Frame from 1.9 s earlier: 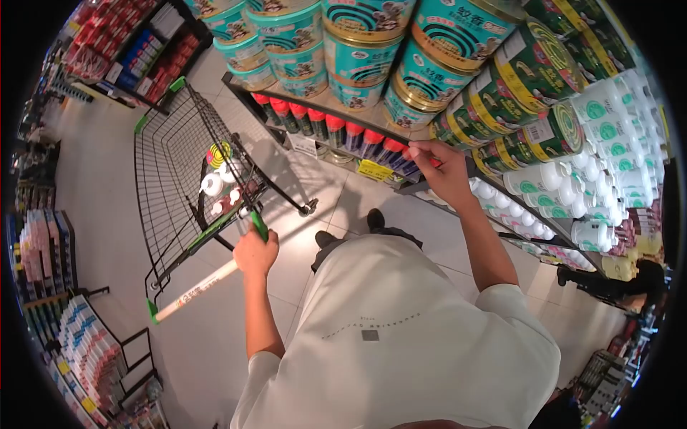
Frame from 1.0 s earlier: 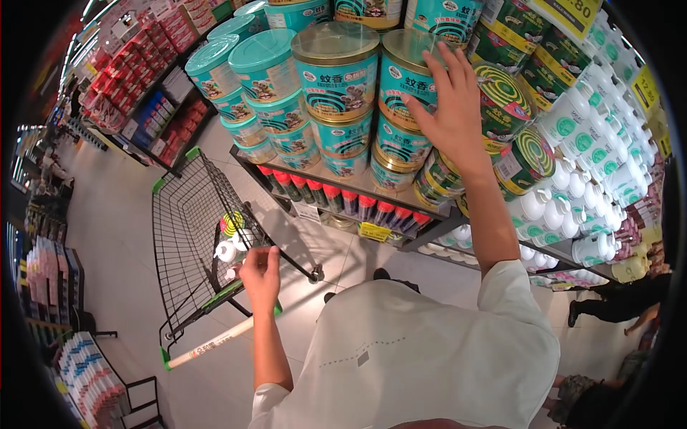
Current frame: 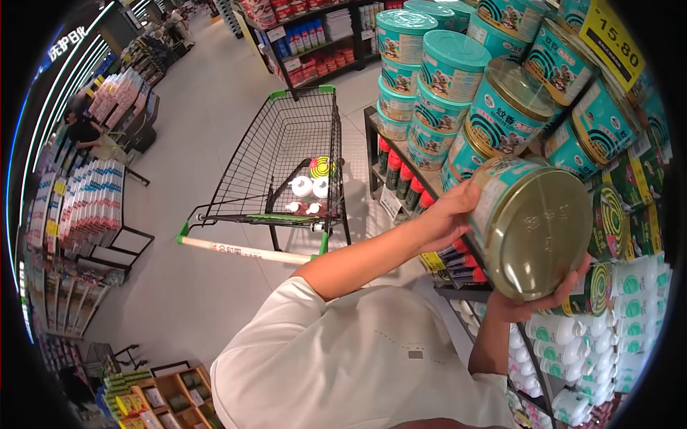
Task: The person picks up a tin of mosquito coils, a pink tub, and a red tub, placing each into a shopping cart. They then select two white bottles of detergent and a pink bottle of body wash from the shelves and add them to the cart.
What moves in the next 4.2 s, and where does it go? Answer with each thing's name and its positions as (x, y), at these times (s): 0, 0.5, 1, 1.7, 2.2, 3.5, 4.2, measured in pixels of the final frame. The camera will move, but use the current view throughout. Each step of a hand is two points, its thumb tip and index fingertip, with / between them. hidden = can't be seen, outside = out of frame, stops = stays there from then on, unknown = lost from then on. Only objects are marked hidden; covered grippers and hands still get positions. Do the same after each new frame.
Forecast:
black wire shopping cart with green trim: (288, 172) (288, 172) (288, 172) (288, 172) (305, 186) (295, 186) (285, 195)
teal mosquito coil tin with gold lid: (528, 227) (337, 195) (268, 195) (254, 164) (263, 150) (265, 222) (265, 222)
left hand: (467, 179)/(499, 176) (283, 203)/(311, 205) (229, 205)/(251, 203) (242, 211)/(236, 215) (252, 228)/(246, 228) (253, 229)/(253, 233) (281, 247)/(280, 248)
right hand: (529, 315)/(580, 272) (382, 173)/(357, 168) (289, 173)/(279, 183) (273, 141)/(267, 156) (269, 141)/(276, 148) (275, 175)/(277, 172) (290, 271)/(295, 259)

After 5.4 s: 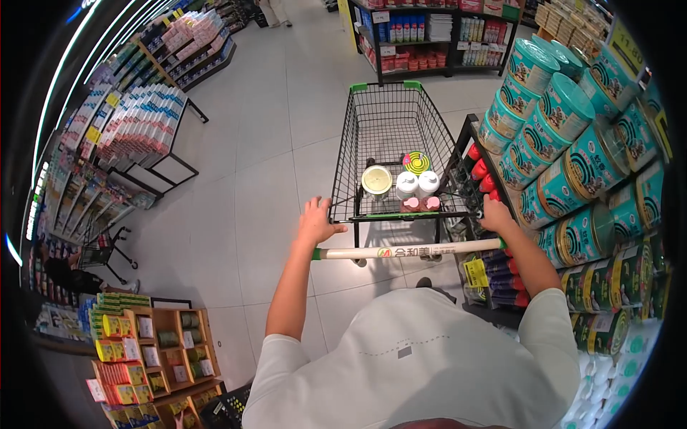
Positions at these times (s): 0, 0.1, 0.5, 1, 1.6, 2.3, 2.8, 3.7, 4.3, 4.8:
black wire shopping cart with green trim: (395, 166) (393, 167) (391, 162) (386, 163) (374, 123) (330, 83) (304, 64) (294, 34) (291, 23) (296, 15)
left hand: (343, 227)/(329, 202) (343, 236)/(331, 211) (336, 228)/(322, 214) (328, 249)/(320, 238) (320, 203)/(312, 190) (289, 141)/(287, 136) (274, 112)/(271, 109) (267, 72)/(265, 71) (265, 52)/(265, 51) (272, 40)/(271, 40)
right hand: (480, 220)/(488, 203) (479, 220)/(484, 202) (476, 219)/(478, 203) (477, 240)/(478, 217) (453, 173)/(454, 166) (402, 105)/(402, 100) (372, 82)/(370, 75) (341, 45)/(342, 43) (331, 32)/(332, 31) (330, 21)/(331, 21)

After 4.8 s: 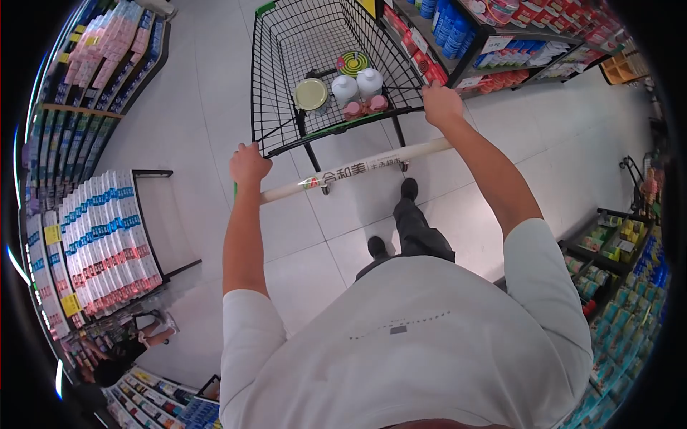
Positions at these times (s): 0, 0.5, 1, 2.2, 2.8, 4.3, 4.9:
black wire shopping cart with green trim: (322, 77) (319, 47) (311, 27) (293, 5) (278, 15) stops
left hand: (261, 161)/(256, 153) (259, 95)/(251, 89) (236, 66)/(232, 56) outside outside outside (225, 51)/(208, 56)
right hand: (432, 101)/(431, 94) (409, 37)/(412, 35) (379, 20)/(384, 12) outside outside outside outside

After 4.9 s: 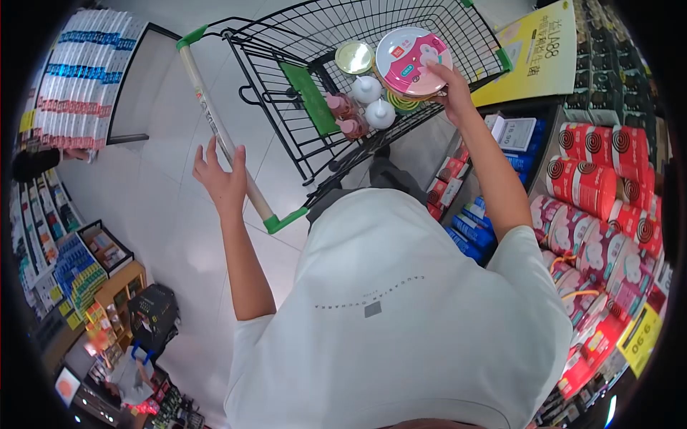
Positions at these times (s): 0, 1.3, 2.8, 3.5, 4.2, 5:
black wire shopping cart with green trim: (349, 80) (345, 85) (364, 45) stops
pink and white tub with orange handle: (413, 64) (412, 91) stops
red tub with red lid: (609, 332) (609, 332) (609, 332) (541, 388) (456, 329) (369, 196)
left hand: (233, 151)/(211, 140) (252, 153)/(220, 140) (484, 325)/(493, 316) (521, 394)/(559, 375) (418, 315)/(449, 296) (248, 158)/(219, 134)
right hand: (430, 65)/(430, 61) (445, 114)/(445, 110) (505, 365)/(508, 362) (528, 382)/(535, 368) (476, 359)/(487, 324) (395, 218)/(386, 186)

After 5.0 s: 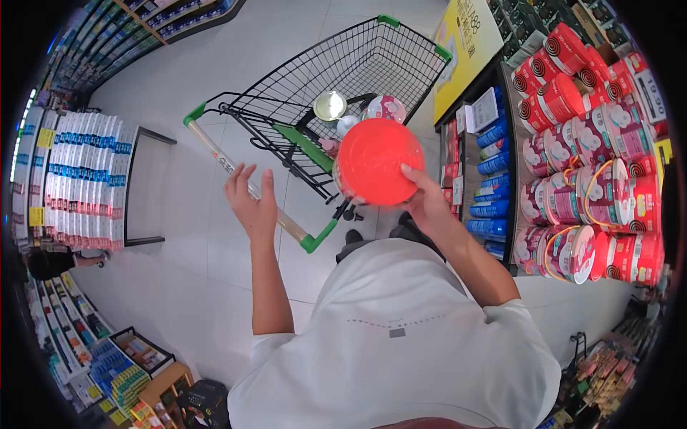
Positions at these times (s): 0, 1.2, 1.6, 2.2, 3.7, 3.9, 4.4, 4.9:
black wire shopping cart with green trim: (327, 102) (346, 126) (342, 126) (348, 106) (390, 100) (390, 96) (386, 100) (378, 94)
red tub with red lid: (379, 162) (368, 91) stops
left hand: (275, 177)/(246, 164) (257, 186)/(248, 195) (257, 185)/(242, 190) (274, 183)/(275, 184) (307, 147)/(285, 127) (315, 151)/(291, 131) (324, 168)/(299, 142) (321, 159)/(298, 143)
right hand: (405, 168)/(391, 161) (378, 86)/(382, 89) (360, 69)/(360, 71) (289, 239)/(289, 227) (449, 169)/(456, 164) (456, 167)/(461, 161) (457, 165)/(463, 160) (455, 149)/(460, 137)

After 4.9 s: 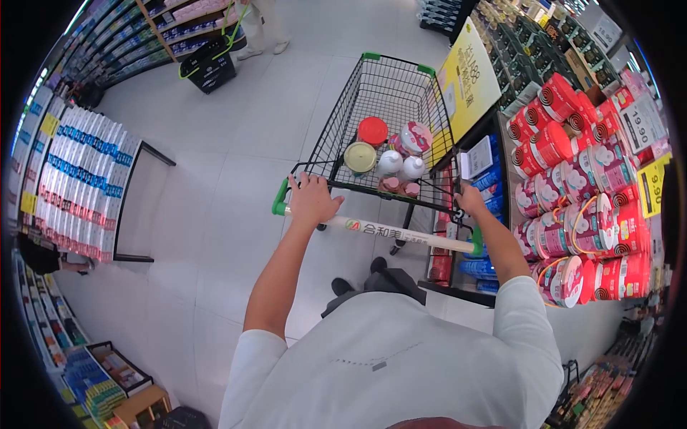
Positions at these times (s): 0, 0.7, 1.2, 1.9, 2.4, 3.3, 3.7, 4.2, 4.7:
black wire shopping cart with green trim: (381, 139) (370, 107) (359, 76) (325, 62) (315, 56) (317, 29) (332, 25) (362, 22) (398, 21)
left hand: (340, 199)/(317, 182) (326, 143)/(311, 132) (307, 99)/(297, 91) (276, 65)/(273, 64) (264, 53)/(263, 56) (277, 22)/(275, 24) (299, 13)/(296, 15) (341, 5)/(339, 7) (382, 5)/(382, 6)
right hand: (456, 195)/(460, 183) (444, 158)/(447, 146) (425, 124)/(429, 119) (385, 112)/(394, 116) (369, 109)/(376, 112) (332, 68)/(333, 74) (333, 61)/(332, 67) (355, 51)/(352, 55) (378, 40)/(375, 43)

